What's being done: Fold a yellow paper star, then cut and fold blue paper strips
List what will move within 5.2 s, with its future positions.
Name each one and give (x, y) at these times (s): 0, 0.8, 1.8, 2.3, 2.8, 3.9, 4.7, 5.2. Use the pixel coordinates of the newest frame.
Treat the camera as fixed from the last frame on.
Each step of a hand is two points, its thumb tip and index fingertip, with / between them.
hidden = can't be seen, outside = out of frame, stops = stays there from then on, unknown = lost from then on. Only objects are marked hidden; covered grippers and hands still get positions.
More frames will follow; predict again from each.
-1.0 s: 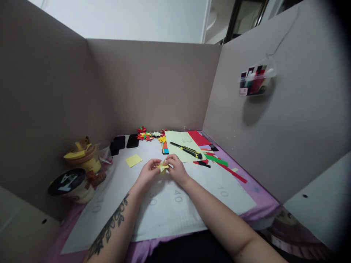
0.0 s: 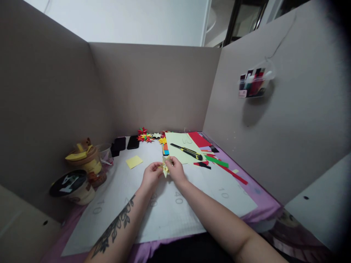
left hand: (165, 169)/(163, 165) (159, 167)/(155, 155) (161, 167)/(160, 166) (159, 169)/(159, 167) (161, 165)/(161, 161) (161, 167)/(159, 161) (164, 170)/(161, 166) (163, 170)/(159, 164)
right hand: (166, 161)/(167, 161) (165, 169)/(161, 160) (165, 164)/(165, 162) (163, 168)/(163, 170) (169, 169)/(162, 169) (165, 170)/(165, 160) (164, 172)/(164, 164) (166, 169)/(168, 161)

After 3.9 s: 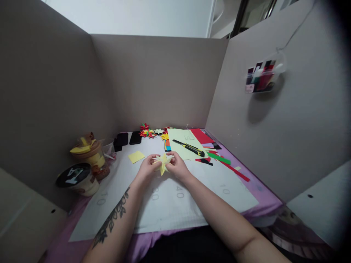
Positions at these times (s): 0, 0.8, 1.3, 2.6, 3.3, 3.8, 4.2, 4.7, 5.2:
left hand: (163, 162)/(160, 156) (166, 165)/(163, 161) (165, 165)/(161, 159) (165, 166)/(162, 158) (163, 161)/(158, 157) (154, 153)/(158, 156) (163, 161)/(158, 157) stops
right hand: (166, 165)/(167, 155) (165, 167)/(166, 159) (168, 164)/(169, 157) (167, 164)/(166, 159) (174, 161)/(168, 156) (169, 160)/(168, 159) (167, 161)/(169, 164) stops

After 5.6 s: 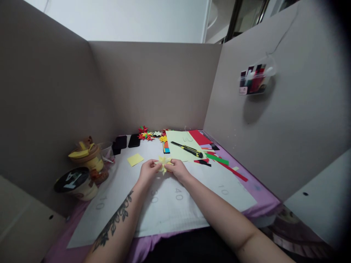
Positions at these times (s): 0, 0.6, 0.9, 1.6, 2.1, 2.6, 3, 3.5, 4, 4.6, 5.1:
left hand: (163, 164)/(160, 163) (166, 165)/(163, 161) (162, 168)/(161, 163) (162, 166)/(157, 157) (162, 165)/(159, 156) (165, 166)/(161, 158) stops
right hand: (164, 166)/(164, 166) (165, 164)/(165, 164) (165, 164)/(169, 166) (166, 163)/(169, 165) (168, 162)/(169, 158) (167, 164)/(167, 164) (166, 164)/(163, 163) (166, 164)/(165, 165) (167, 162)/(167, 165) (166, 163)/(165, 163) (167, 165)/(164, 166)

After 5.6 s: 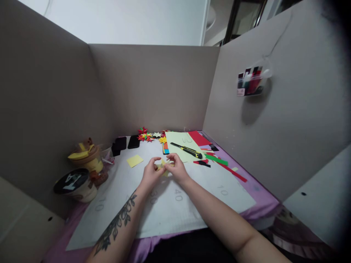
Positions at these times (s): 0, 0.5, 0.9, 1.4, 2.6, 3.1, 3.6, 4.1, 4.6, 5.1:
left hand: (164, 168)/(161, 160) (162, 167)/(157, 160) (162, 165)/(156, 159) (163, 166)/(157, 159) (162, 165)/(155, 156) (162, 166)/(153, 154) (160, 166)/(159, 164) (158, 165)/(159, 169) (158, 165)/(159, 168) (161, 162)/(160, 157)
right hand: (166, 165)/(167, 159) (166, 164)/(168, 154) (167, 166)/(168, 157) (167, 165)/(168, 158) (164, 166)/(167, 160) (166, 164)/(170, 159) (166, 165)/(167, 166) (168, 164)/(168, 168) stops

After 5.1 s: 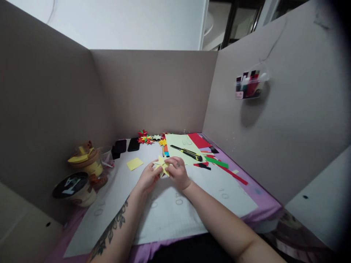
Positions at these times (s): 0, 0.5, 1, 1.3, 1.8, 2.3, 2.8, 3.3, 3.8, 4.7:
left hand: (161, 165)/(160, 160) (164, 170)/(161, 161) (163, 169)/(160, 161) (163, 170)/(159, 162) (155, 162)/(158, 162) (166, 169)/(160, 160) (162, 168)/(160, 161) (162, 170)/(162, 162) stops
right hand: (169, 168)/(165, 171) (170, 163)/(170, 164) (169, 164)/(170, 165) (166, 167)/(168, 163) (169, 169)/(164, 167) (166, 167)/(167, 164) (168, 167)/(168, 164) (165, 169)/(166, 167) stops

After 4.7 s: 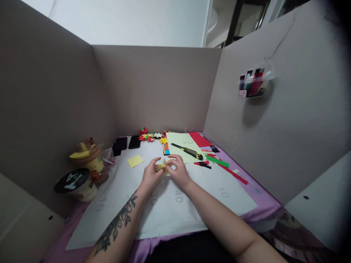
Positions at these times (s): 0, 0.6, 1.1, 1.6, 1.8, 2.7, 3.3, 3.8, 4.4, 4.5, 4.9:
left hand: (164, 169)/(161, 159) (165, 169)/(162, 158) (165, 170)/(161, 160) (164, 167)/(159, 159) (164, 167)/(159, 159) (163, 168)/(164, 166) stops
right hand: (167, 166)/(166, 166) (167, 165)/(170, 158) (169, 163)/(171, 156) (168, 165)/(169, 158) (168, 164)/(170, 158) (167, 167)/(169, 165) (168, 167)/(166, 169) (168, 167)/(166, 169) (169, 164)/(171, 163) stops

